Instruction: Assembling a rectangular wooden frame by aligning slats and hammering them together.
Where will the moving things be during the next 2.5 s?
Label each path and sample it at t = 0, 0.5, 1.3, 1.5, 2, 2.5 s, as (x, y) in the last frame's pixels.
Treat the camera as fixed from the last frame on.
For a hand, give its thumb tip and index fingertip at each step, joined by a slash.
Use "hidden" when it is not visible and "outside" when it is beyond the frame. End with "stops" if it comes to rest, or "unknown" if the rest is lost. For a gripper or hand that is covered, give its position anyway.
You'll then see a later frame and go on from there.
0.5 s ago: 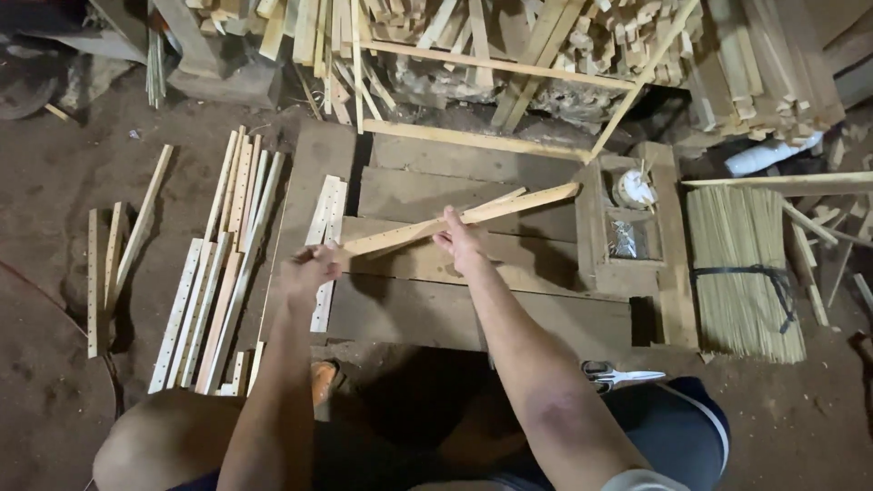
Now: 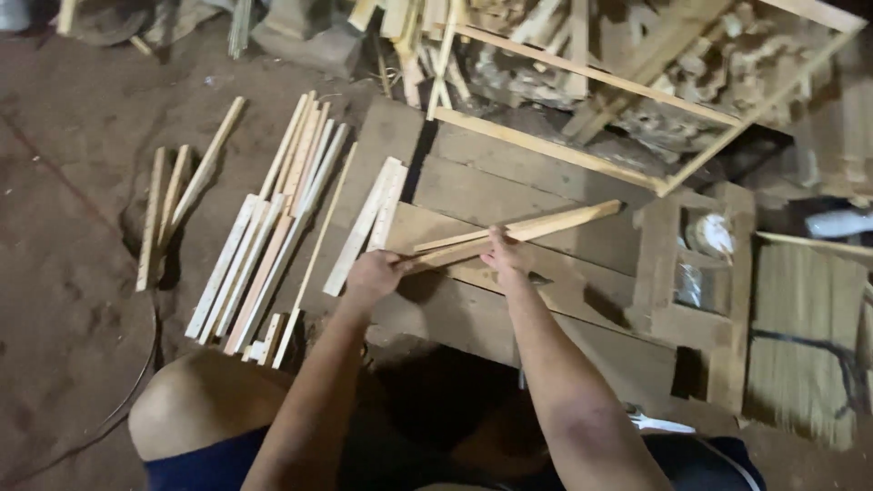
thin plain wooden stick: (205, 166) (205, 166) (205, 166) (209, 156) (232, 159) (385, 134)
left hand: (411, 266)/(405, 272) (327, 237)/(328, 243) (211, 205)/(198, 195) (213, 200)/(195, 187) (214, 196)/(208, 199) (335, 173)/(340, 161)
right hand: (493, 224)/(497, 239) (384, 221)/(383, 215) (218, 200)/(227, 187) (225, 192)/(234, 186) (233, 178)/(249, 179) (359, 151)/(357, 163)

